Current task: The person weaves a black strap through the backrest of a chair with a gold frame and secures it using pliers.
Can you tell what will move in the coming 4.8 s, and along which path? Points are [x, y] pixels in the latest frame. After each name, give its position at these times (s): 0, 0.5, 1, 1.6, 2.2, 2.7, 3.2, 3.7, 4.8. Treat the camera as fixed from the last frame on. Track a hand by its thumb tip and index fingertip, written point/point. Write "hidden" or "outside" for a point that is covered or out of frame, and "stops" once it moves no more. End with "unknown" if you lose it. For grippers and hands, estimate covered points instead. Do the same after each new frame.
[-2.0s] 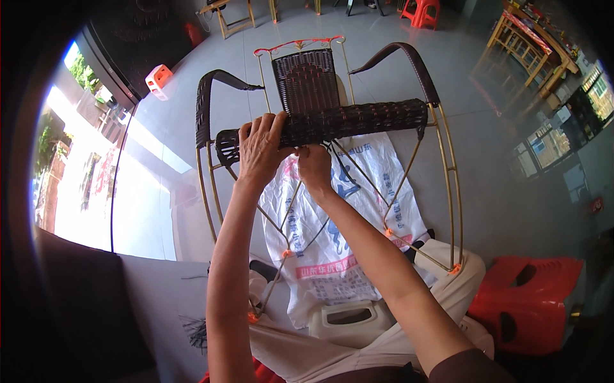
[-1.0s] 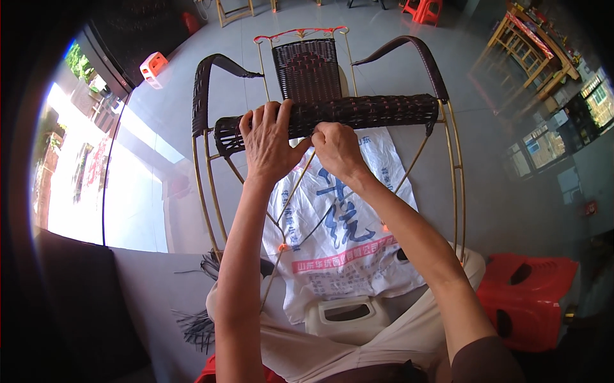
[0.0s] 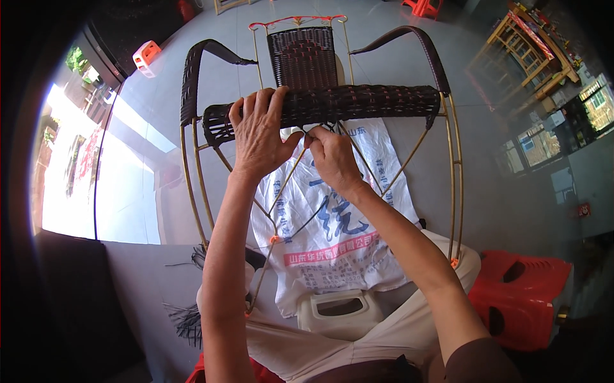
black weaving strap: [336, 180] [336, 179] [353, 171] [356, 171] [355, 168] [353, 167] [357, 170] [355, 173] [352, 171]
left hand: [295, 132]/[286, 88] [293, 130]/[286, 88] [292, 130]/[285, 90] [287, 127]/[272, 98] [300, 135]/[306, 129] [301, 127]/[303, 129] [305, 134]/[306, 128] [302, 131]/[302, 124] [300, 129]/[298, 125]
right hand: [313, 138]/[311, 143] [311, 136]/[306, 141] [306, 141]/[305, 146] [313, 145]/[304, 152] [310, 141]/[299, 146] [303, 143]/[292, 145] [313, 144]/[303, 147] [320, 142]/[318, 136] [311, 132]/[311, 129]

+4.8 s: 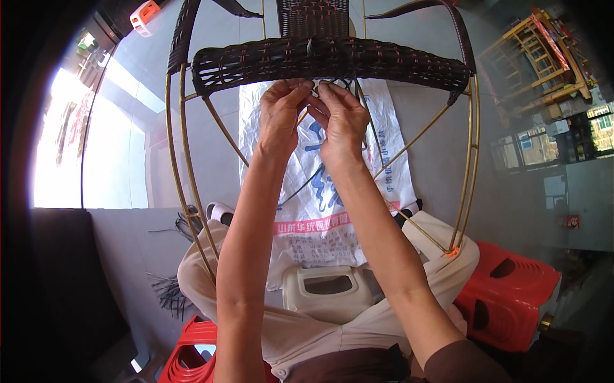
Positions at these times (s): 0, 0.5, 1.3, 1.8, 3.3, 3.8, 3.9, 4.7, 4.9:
left hand: [306, 85]/[305, 80] [304, 86]/[304, 80] [312, 83]/[311, 81] [315, 87]/[311, 84] [303, 95]/[304, 85] [303, 104]/[313, 90] [305, 104]/[316, 90] [300, 89]/[299, 80] [306, 84]/[307, 77]
right hand: [320, 88]/[320, 85] [319, 84]/[321, 83] [325, 88]/[329, 85] [324, 91]/[324, 90] [333, 86]/[329, 83] [322, 92]/[318, 89] [322, 92]/[319, 89] [326, 80]/[324, 78] [325, 80]/[324, 78]

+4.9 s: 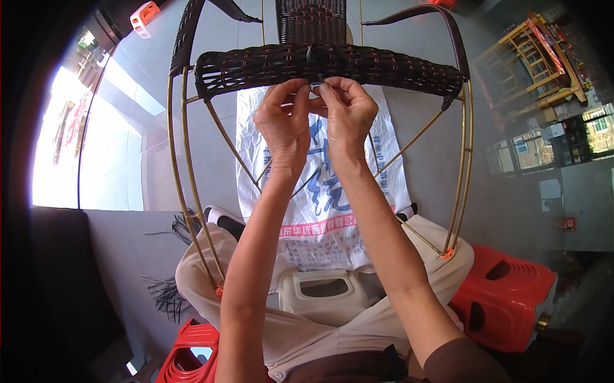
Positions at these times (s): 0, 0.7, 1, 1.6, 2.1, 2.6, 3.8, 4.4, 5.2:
gold-framed dark wicker chair: [326, 63] [329, 64] [327, 63] [328, 64] [328, 63] [331, 65] [320, 63] [324, 65] [301, 64]
black weaving strap: [362, 141] [362, 142] [361, 141] [362, 142] [363, 141] [364, 142] [389, 156] [324, 151] [371, 137]
left hand: [306, 89]/[306, 82] [299, 94]/[301, 89] [304, 94]/[305, 88] [308, 82]/[309, 87] [311, 92]/[309, 92] [317, 105]/[315, 96] [290, 86]/[292, 82] [295, 65]/[298, 64] [299, 96]/[288, 86]
right hand: [324, 85]/[323, 83] [322, 88]/[321, 85] [322, 87]/[322, 87] [323, 87]/[321, 87] [326, 89]/[327, 87] [324, 98]/[327, 93] [339, 59]/[350, 70] [300, 5]/[309, 31] [353, 5]/[349, 26]

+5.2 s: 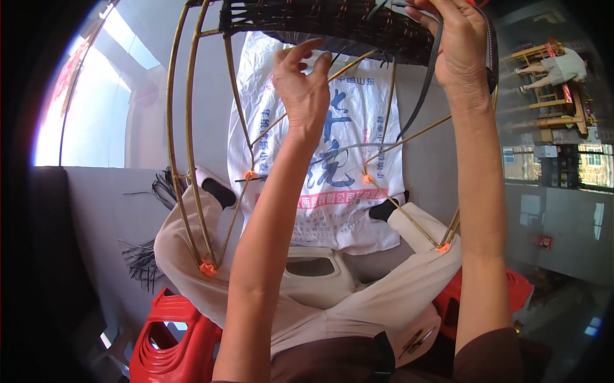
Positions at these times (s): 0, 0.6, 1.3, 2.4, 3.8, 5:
gold-framed dark wicker chair: [353, 21] [358, 32] [359, 30] [361, 33] [356, 31] [354, 29]
black weaving strap: [413, 117] [421, 115] [422, 113] [397, 93] [407, 65] [409, 58]
left hand: [329, 57]/[318, 44] [347, 45]/[348, 43] [338, 43]/[337, 39] [336, 46]/[339, 45] [340, 51]/[339, 45] [332, 41]/[340, 38]
right hand: outside/[420, 0] outside/[413, 6] outside/[410, 5] [366, 57]/[358, 57] [355, 52]/[356, 53] [352, 50]/[348, 51]

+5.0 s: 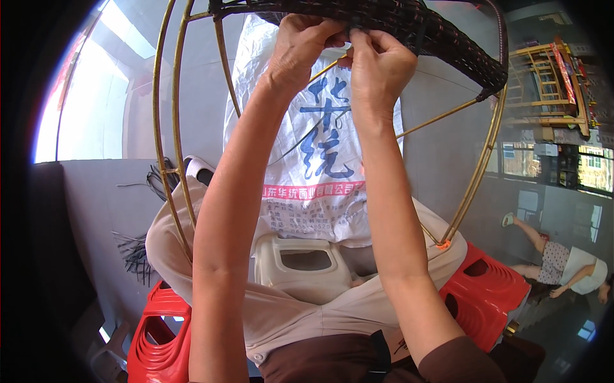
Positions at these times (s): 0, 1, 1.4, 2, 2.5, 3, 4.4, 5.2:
black weaving strap: [418, 44] [414, 54] [415, 54] [415, 51] [415, 51] [416, 47] [413, 57] [412, 65]
left hand: [334, 23]/[342, 21] [331, 34]/[338, 25] [335, 32]/[339, 23] [343, 30]/[349, 28] [347, 28]/[352, 30] [341, 27]/[342, 26] [341, 38]/[348, 32] [345, 35]/[352, 34]

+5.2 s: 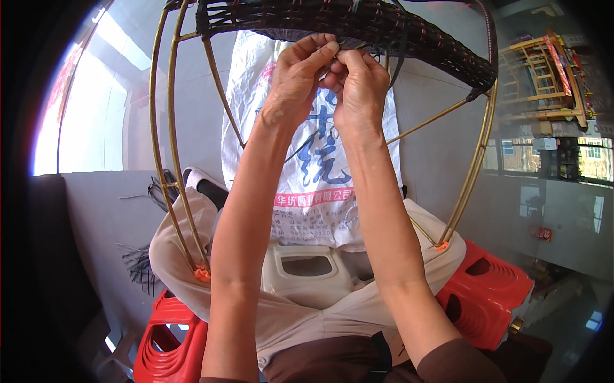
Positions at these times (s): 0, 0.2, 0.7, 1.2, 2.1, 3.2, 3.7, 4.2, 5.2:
gold-framed dark wicker chair: [347, 19] [349, 22] [349, 21] [347, 20] [348, 21] [354, 22] [358, 23] [363, 22] [352, 22]
black weaving strap: [397, 71] [396, 71] [394, 73] [395, 74] [392, 73] [390, 79] [388, 88] [329, 127] [327, 109]
left hand: [330, 46]/[337, 44] [327, 51]/[332, 45] [330, 43]/[337, 44] [326, 46]/[329, 45] [326, 46]/[330, 46] [321, 44]/[328, 41] [324, 45]/[329, 43] [323, 54]/[336, 56] [316, 48]/[325, 49]
right hand: [343, 51]/[336, 56] [340, 51]/[332, 50] [337, 45]/[331, 57] [338, 53]/[332, 64] [334, 65]/[329, 70] [327, 50]/[318, 70] [325, 61]/[322, 71] [365, 52]/[386, 24] [339, 35]/outside

